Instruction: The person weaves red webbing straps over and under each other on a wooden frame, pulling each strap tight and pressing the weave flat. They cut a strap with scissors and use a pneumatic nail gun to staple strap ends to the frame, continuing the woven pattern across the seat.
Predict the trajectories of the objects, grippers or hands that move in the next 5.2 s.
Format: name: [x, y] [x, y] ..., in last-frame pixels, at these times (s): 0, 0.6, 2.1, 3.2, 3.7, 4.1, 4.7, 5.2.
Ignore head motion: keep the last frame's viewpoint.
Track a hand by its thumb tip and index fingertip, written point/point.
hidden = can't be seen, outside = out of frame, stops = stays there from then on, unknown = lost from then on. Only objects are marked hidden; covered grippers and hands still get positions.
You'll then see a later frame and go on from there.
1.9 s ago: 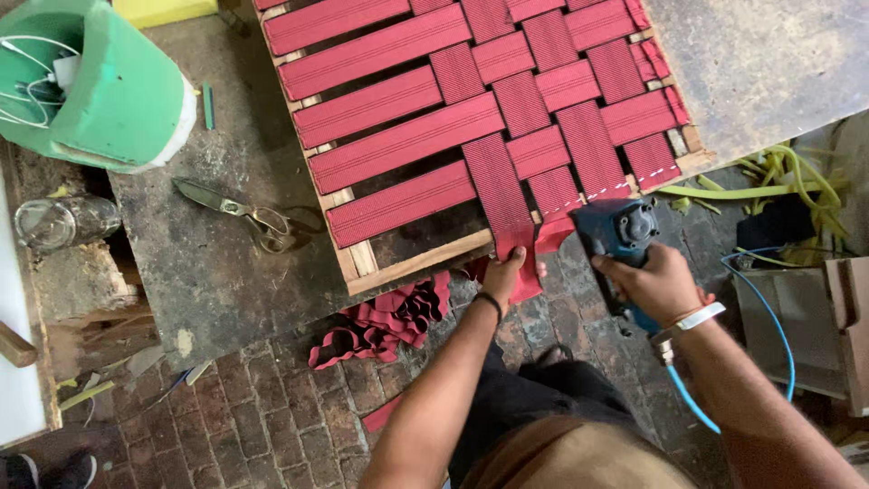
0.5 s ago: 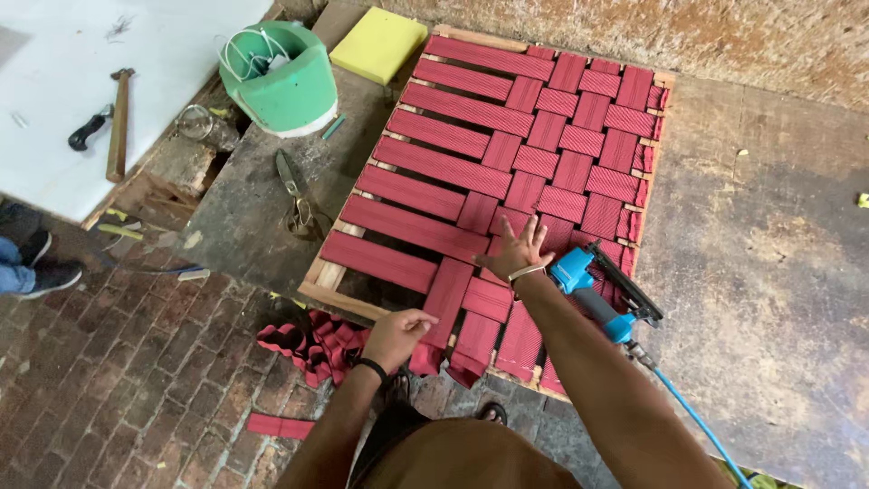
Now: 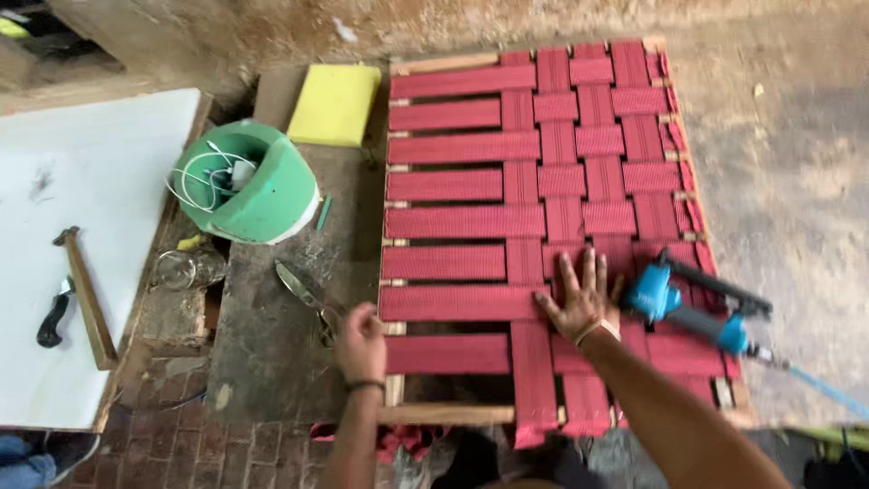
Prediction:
large brass-handled scissors: [315, 304] [309, 307] [658, 405] [609, 401] [591, 390] [579, 399] [540, 403] [401, 395]
red webbing strap: [532, 428] [532, 428] [532, 428] [532, 428] [525, 440] [525, 442] [512, 457] [211, 465]
red webbing strap: [587, 421] hidden [573, 444] [562, 421] [527, 448] [533, 452] [519, 462] [299, 417]
left hand: [377, 318]/[371, 308] [327, 316]/[332, 320] [563, 417]/[552, 413] [554, 417]/[533, 406] [512, 398]/[504, 398] [510, 399]/[504, 402] [497, 411]/[487, 418] [162, 361]/[156, 353]
right hand: [536, 296]/[566, 252] [556, 384]/[579, 347] [706, 436]/[725, 425] [648, 422]/[661, 410] [630, 411]/[646, 399] [611, 414]/[627, 401] [569, 414]/[581, 407] [450, 396]/[458, 367]

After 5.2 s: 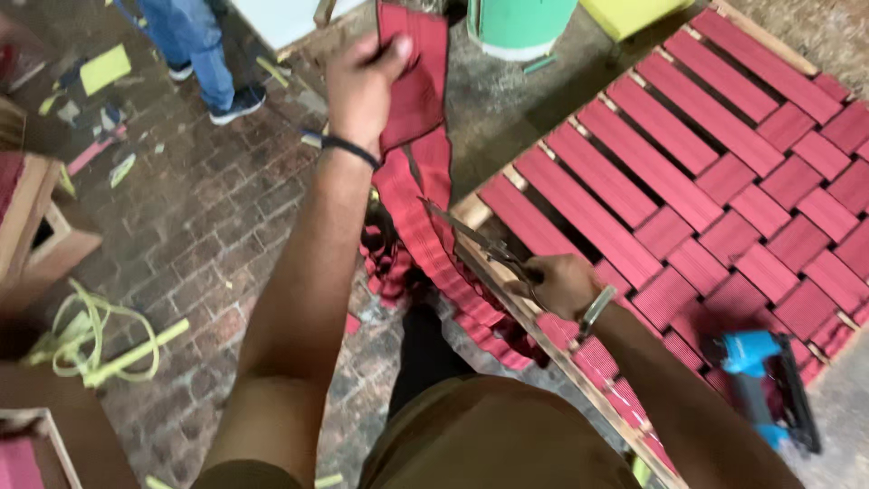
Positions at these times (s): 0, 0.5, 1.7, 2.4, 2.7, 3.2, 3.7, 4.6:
large brass-handled scissors: [489, 249] [478, 115] [491, 152] stops
red webbing strap: [414, 122] [431, 16] [574, 349] [541, 372] [530, 368] [505, 381] [523, 368] [526, 355]
red webbing strap: [428, 183] [420, 143] stops
left hand: [407, 46]/[407, 38] outside [551, 300]/[541, 291] [514, 327]/[520, 323] [543, 310]/[550, 307] [551, 329]/[552, 339] [551, 327]/[547, 324] [595, 258]/[601, 266]
right hand: [511, 289]/[532, 280] [501, 146]/[511, 145] [558, 351]/[564, 347] [536, 376]/[548, 364] [523, 382]/[536, 372] [517, 378]/[536, 369] [513, 387]/[529, 391] [553, 277]/[595, 282]

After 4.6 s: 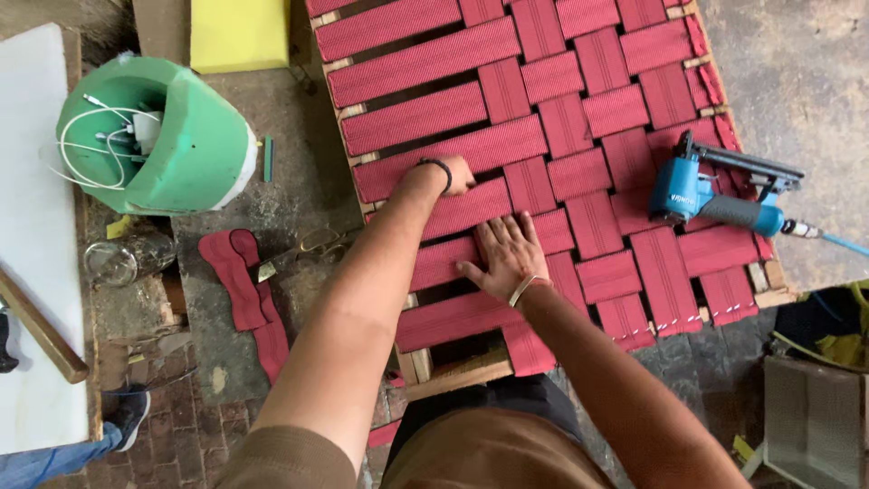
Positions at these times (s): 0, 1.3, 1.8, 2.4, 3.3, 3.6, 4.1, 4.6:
blue pneumatic nail gun: [720, 194] [720, 194] [720, 194] [720, 194] [720, 194] [720, 194] [722, 226] [662, 178]
red webbing strap: [516, 326] [494, 268] [464, 172] [470, 196] [460, 168] [464, 181] [460, 195] [468, 183]
left hand: [464, 191]/[474, 187] [446, 113]/[456, 113] [430, 26]/[435, 27] [413, 32]/[429, 31] outside outside [419, 22]/[416, 13] [424, 33]/[421, 23]
right hand: [459, 263]/[485, 220] [430, 176]/[457, 138] [426, 103]/[441, 49] [411, 78]/[435, 33] [448, 55]/[446, 32] [444, 56]/[443, 31] [729, 237]/[724, 208] [653, 213]/[663, 162]

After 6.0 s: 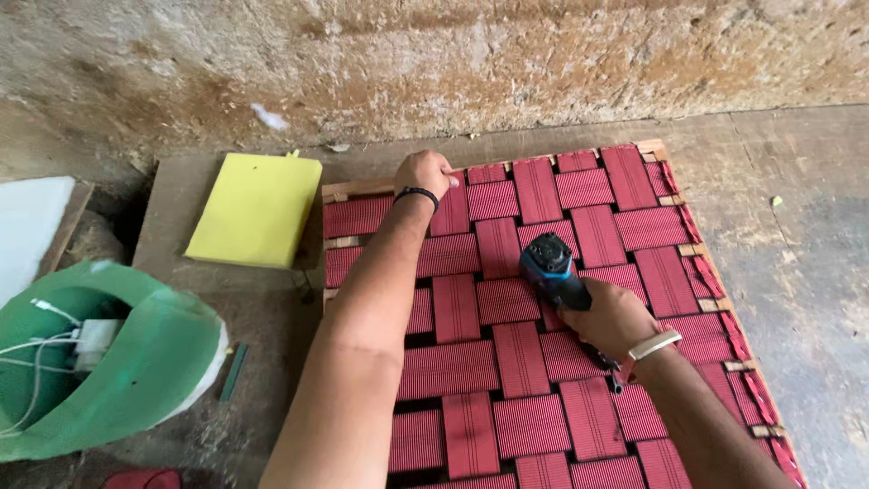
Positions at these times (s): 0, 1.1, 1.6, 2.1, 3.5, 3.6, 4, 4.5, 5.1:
blue pneumatic nail gun: [568, 288] [549, 257] [480, 170] [465, 170] [580, 275] [603, 335] stops
red webbing strap: [464, 387] [469, 325] [471, 316] [476, 315] [497, 432] stops
red webbing strap: [143, 480] [143, 480] [143, 480] [143, 480] [143, 480] [143, 480] [143, 480] [143, 480] outside
left hand: [456, 183]/[448, 171] [456, 168]/[444, 172] [453, 166]/[445, 172] [432, 171]/[431, 152] [483, 437]/[461, 370] outside/[477, 438] outside outside outside
right hand: [562, 311]/[573, 302] [546, 286]/[574, 291] [484, 184]/[490, 189] [474, 185]/[481, 192] [556, 318]/[581, 262] [554, 375]/[578, 349] outside outside outside

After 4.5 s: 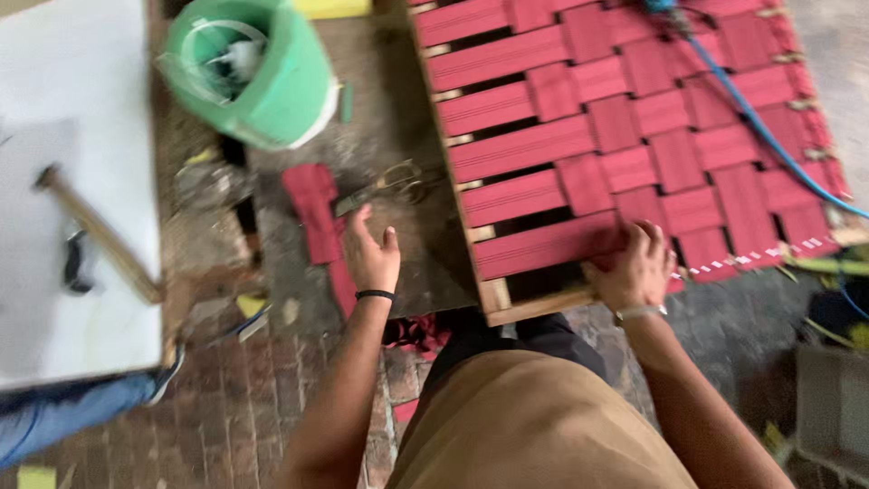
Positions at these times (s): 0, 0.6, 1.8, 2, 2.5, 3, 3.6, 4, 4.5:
red webbing strap: [320, 231] [329, 250] [563, 282] [548, 277] [547, 283] [543, 283] [542, 258] [534, 273] [517, 164]
left hand: [390, 228]/[365, 207] [362, 272]/[354, 255] [521, 225]/[530, 230] [531, 230]/[533, 235] [515, 185]/[514, 183] [505, 202]/[511, 209] [513, 104]/[510, 103] [485, 130]/[489, 126] [488, 19]/[486, 23]
right hand: [582, 267]/[625, 220] [450, 274]/[450, 256] [584, 307]/[571, 282] [550, 278]/[559, 262] [545, 235]/[547, 229] [539, 242]/[541, 234] [490, 199]/[508, 148] [479, 177]/[507, 150] [472, 108]/[489, 55]

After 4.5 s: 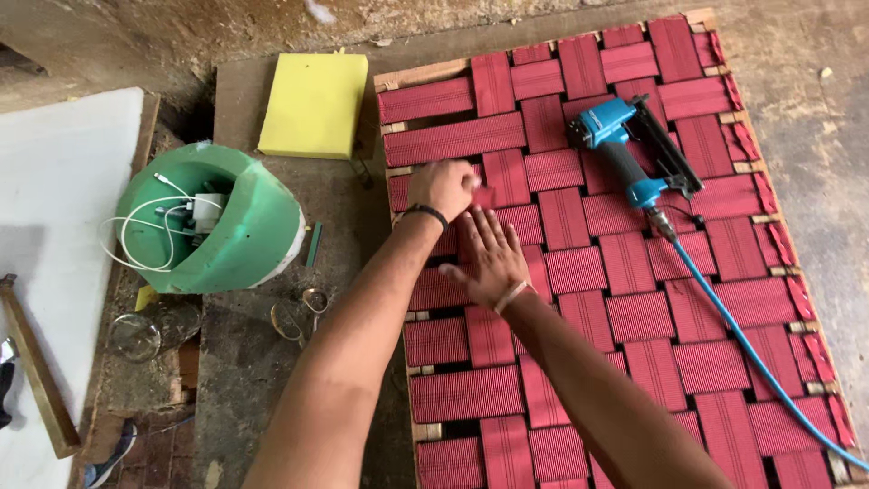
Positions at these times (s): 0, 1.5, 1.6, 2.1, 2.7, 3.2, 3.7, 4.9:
blue pneumatic nail gun: [633, 152] [633, 152] [633, 152] [633, 152] [633, 152] [633, 152] [633, 152] [497, 55]
red webbing strap: [489, 337] [476, 261] [475, 264] [472, 250] [473, 248] [475, 252] [479, 257] [498, 247]
left hand: [471, 178]/[469, 179] [453, 100]/[457, 98] [452, 99]/[457, 94] [444, 53]/[443, 52] [460, 90]/[454, 79] [448, 76]/[448, 74] [451, 68]/[450, 70] [454, 60]/[454, 60]
right hand: [445, 270]/[469, 216] [429, 158]/[455, 123] [430, 160]/[457, 125] [472, 138]/[463, 125] [469, 141]/[461, 120] [469, 142]/[460, 123] [553, 137]/[559, 123] [489, 62]/[495, 71]

